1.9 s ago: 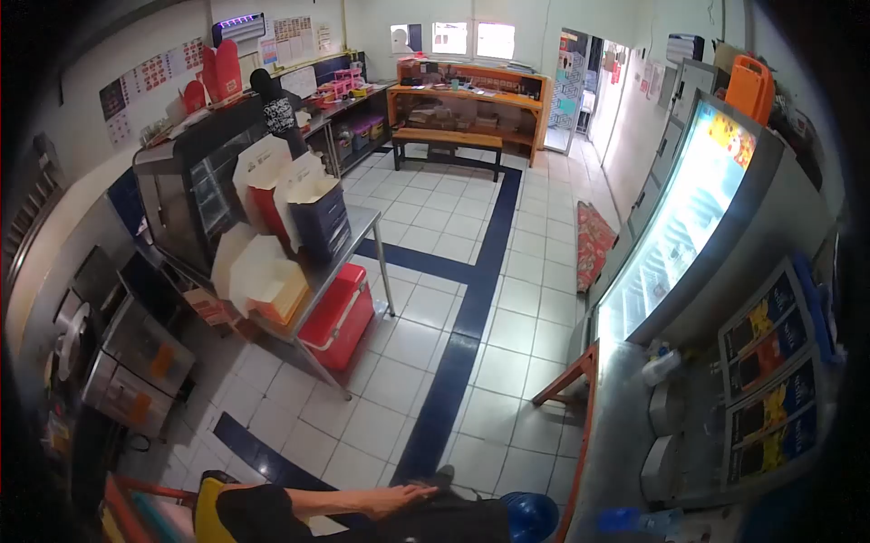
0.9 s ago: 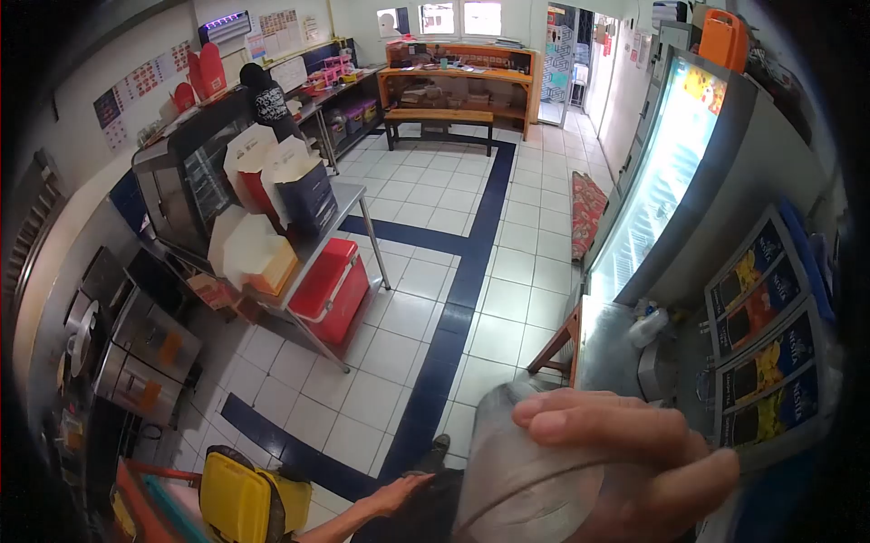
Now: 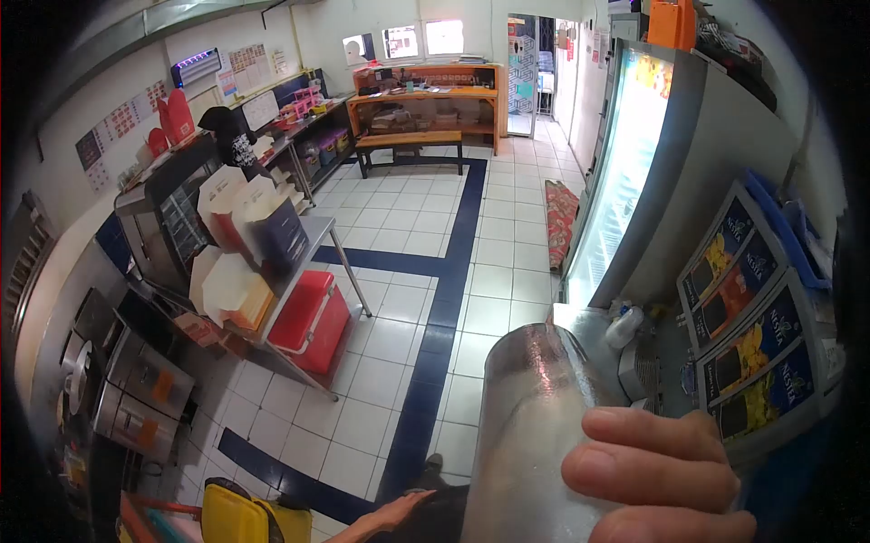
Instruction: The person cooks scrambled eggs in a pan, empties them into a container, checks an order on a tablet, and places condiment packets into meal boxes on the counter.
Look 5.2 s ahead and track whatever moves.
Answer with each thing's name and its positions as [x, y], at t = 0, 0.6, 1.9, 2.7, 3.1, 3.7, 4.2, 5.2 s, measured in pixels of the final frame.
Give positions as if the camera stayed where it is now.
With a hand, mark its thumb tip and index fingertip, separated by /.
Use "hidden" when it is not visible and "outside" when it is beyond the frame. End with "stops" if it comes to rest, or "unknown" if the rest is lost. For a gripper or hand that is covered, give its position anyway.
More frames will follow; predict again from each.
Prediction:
clear plastic cup: [542, 438] [617, 398] [608, 386] hidden hidden hidden hidden hidden
left hand: [410, 504]/[420, 492] [423, 505]/[436, 487] [421, 414]/[439, 394] [426, 243]/[440, 237] [409, 180]/[413, 171] [388, 140]/[389, 139] [360, 129]/[357, 130] [327, 114]/[328, 114]
right hand: outside outside/[714, 504] [601, 388]/[631, 380] [511, 259]/[516, 262] [468, 175]/[469, 178] [439, 170]/[439, 172] [386, 111]/[386, 114] [351, 107]/[352, 109]

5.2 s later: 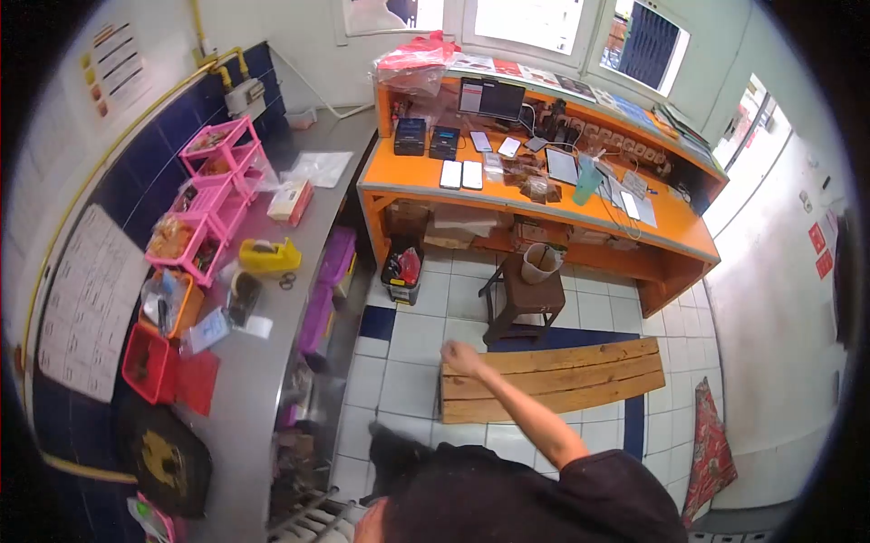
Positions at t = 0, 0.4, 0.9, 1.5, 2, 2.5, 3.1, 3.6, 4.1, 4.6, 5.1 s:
left hand: [390, 517]/[383, 490] [318, 399]/[326, 380] [346, 289]/[357, 275] [373, 228]/[386, 219] [378, 224]/[391, 211] [384, 234]/[392, 219] [384, 225]/[393, 211] [382, 232]/[389, 218] [380, 240]/[386, 226] [378, 253]/[384, 234] [381, 309]/[365, 287]
right hand: [442, 355]/[446, 356] [440, 238]/[443, 237] [479, 131]/[482, 123] [491, 109]/[487, 101] [493, 85]/[489, 74] [486, 130]/[478, 119] [478, 128]/[466, 111] [476, 120]/[469, 104] [475, 122]/[468, 104] [440, 198]/[444, 201] [440, 262]/[444, 265]

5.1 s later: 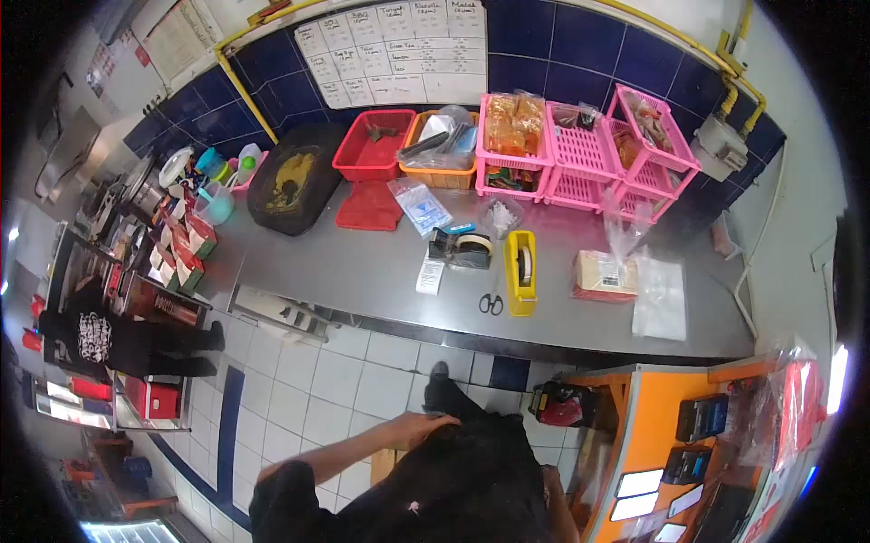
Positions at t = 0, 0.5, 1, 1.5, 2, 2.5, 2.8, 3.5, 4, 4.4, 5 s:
left hand: [429, 440]/[458, 422] [336, 414]/[352, 383] [313, 393]/[321, 366] [180, 261]/[178, 261] [186, 255]/[174, 249] [189, 264]/[186, 261] [196, 272]/[194, 272] [287, 355]/[292, 356] [299, 376]/[301, 374] [317, 341]/[321, 342] [368, 372]/[369, 374]
right hand: [535, 467]/[534, 469] [439, 349]/[446, 355] [418, 291]/[417, 270] [353, 248]/[357, 248] [203, 271]/[206, 259] [257, 269]/[265, 260] [293, 277]/[299, 279] [428, 279]/[431, 271] [429, 285]/[436, 263] [424, 288]/[431, 266] [433, 290]/[440, 269]

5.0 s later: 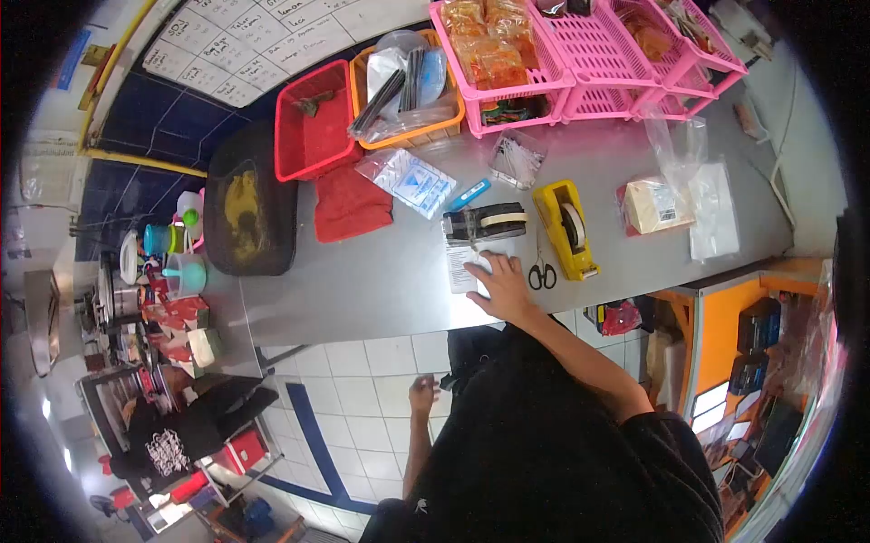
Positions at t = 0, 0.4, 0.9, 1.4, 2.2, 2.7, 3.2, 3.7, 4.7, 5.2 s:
large clear plastic bag of green condiment packets: hidden hidden hidden hidden hidden hidden hidden hidden [454, 253] [461, 334]
left hand: [430, 377]/[431, 376] [446, 362]/[447, 361] [437, 383]/[436, 383] [402, 347]/[404, 347] [418, 357]/[419, 357] [419, 358]/[418, 358] [413, 358]/[419, 359] [360, 354]/[357, 350] [442, 240]/[427, 225] [439, 333]/[431, 331]
right hand: [473, 294]/[471, 265] [480, 281]/[479, 265] [477, 276]/[473, 257] [470, 276]/[469, 257] [469, 277]/[468, 261] [468, 278]/[468, 262] [472, 281]/[469, 264] [456, 406]/[462, 407] [423, 411]/[435, 423] [442, 419]/[459, 420]

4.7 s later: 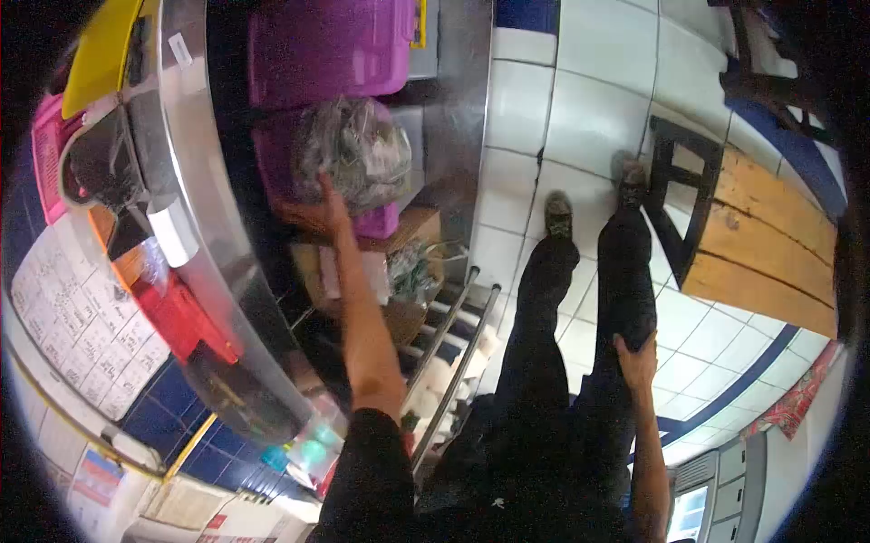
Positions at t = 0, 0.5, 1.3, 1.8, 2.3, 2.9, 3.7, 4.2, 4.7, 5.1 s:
large clear plastic bag of green condiment packets: [351, 153] [421, 220] [161, 492] [158, 486] [135, 447] [111, 500] [102, 505] [109, 511] [125, 517] outside
handful of green condiment packets: hidden hidden hidden hidden hidden [136, 410] [121, 347] [116, 367] [116, 367] hidden
handful of green condiment packets: hidden hidden hidden hidden hidden hidden hidden hidden [119, 523] [117, 369]
left hand: [311, 174]/[278, 197] [382, 278]/[395, 281] outside [182, 498]/[196, 495] [189, 391]/[143, 371] [163, 452]/[130, 417] [129, 378]/[125, 363] [172, 376]/[149, 354] [128, 503]/[125, 499] [106, 368]/[110, 354]
right hand: [616, 337]/[654, 324] [627, 362]/[659, 324] [143, 460]/[131, 433] [140, 487]/[140, 480] [89, 499]/[92, 494] unknown

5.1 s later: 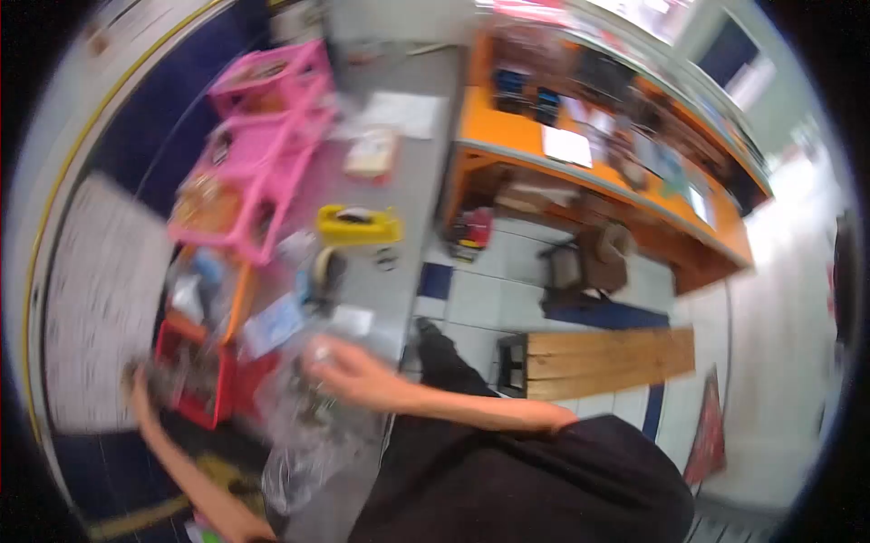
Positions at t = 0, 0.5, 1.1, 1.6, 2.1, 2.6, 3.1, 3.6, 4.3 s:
large clear plastic bag of green condiment packets: [315, 421] [298, 427] [530, 321] [443, 361] hidden hidden hidden hidden hidden
left hand: [140, 370]/[139, 365] [264, 476]/[238, 470] [523, 362]/[519, 357] [422, 371]/[419, 374] [469, 399]/[465, 396] [204, 383]/[194, 378] [179, 373]/[172, 377] [185, 377]/[175, 384] [213, 362]/[198, 366]
right hand: [316, 369]/[306, 360] [345, 373]/[346, 378] [501, 384]/[501, 372] [554, 358]/[553, 356] [542, 370]/[542, 377] [489, 317]/[489, 322] [496, 348]/[498, 352] [484, 330]/[486, 333] [499, 320]/[495, 320]

